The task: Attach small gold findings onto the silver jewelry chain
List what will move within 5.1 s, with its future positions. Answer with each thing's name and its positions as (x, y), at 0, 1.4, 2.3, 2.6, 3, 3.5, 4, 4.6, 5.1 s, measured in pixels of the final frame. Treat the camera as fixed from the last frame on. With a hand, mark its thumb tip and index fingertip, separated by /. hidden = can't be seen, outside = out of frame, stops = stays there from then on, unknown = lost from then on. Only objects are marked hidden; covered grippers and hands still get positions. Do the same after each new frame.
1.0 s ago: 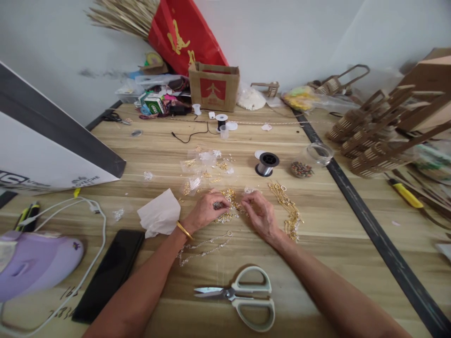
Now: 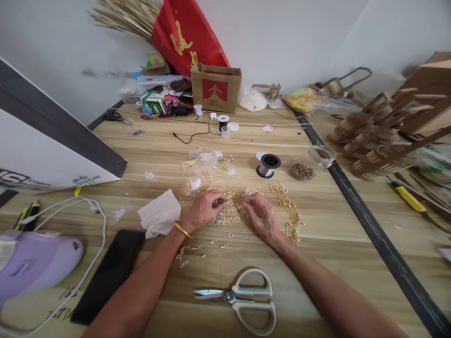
left hand: (225, 202)/(227, 203) (227, 202)/(228, 205) (228, 202)/(229, 204) (228, 201)/(229, 203) (234, 207)/(236, 209) (243, 213)/(243, 216) (241, 212)/(241, 216) (237, 206)/(235, 205) (239, 209)/(236, 206)

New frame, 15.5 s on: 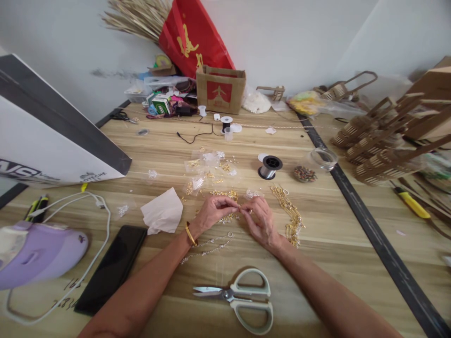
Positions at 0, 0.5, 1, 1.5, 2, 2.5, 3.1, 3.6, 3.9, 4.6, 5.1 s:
left hand: (238, 211)/(239, 208) (240, 211)/(238, 208) (239, 211)/(237, 209) (239, 211)/(237, 211) (239, 209)/(238, 212) (239, 207)/(238, 210) (242, 214)/(242, 215) (243, 218)/(242, 220) (242, 217)/(242, 220) (239, 215)/(240, 217) (235, 211)/(236, 214)
right hand: (243, 212)/(240, 212) (242, 212)/(239, 211) (241, 212)/(241, 212) (239, 214)/(240, 212) (240, 215)/(239, 211) (242, 212)/(241, 210) (249, 205)/(247, 207) stops

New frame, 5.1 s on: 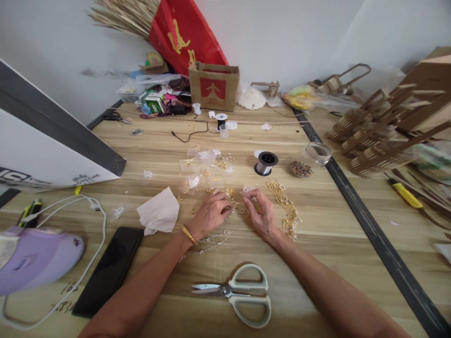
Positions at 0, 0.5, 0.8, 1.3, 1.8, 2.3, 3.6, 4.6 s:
left hand: (232, 209)/(233, 211) (231, 207)/(233, 211) (231, 206)/(233, 211) (236, 210)/(235, 214) (232, 202)/(233, 204) (234, 204)/(233, 201) (235, 206)/(234, 203) (236, 207)/(236, 205)
right hand: (246, 199)/(245, 201) (246, 199)/(245, 201) (246, 199)/(245, 201) (246, 200)/(245, 201) (246, 199)/(245, 201) (242, 206)/(240, 207) (240, 208)/(238, 208) (240, 208)/(237, 208)

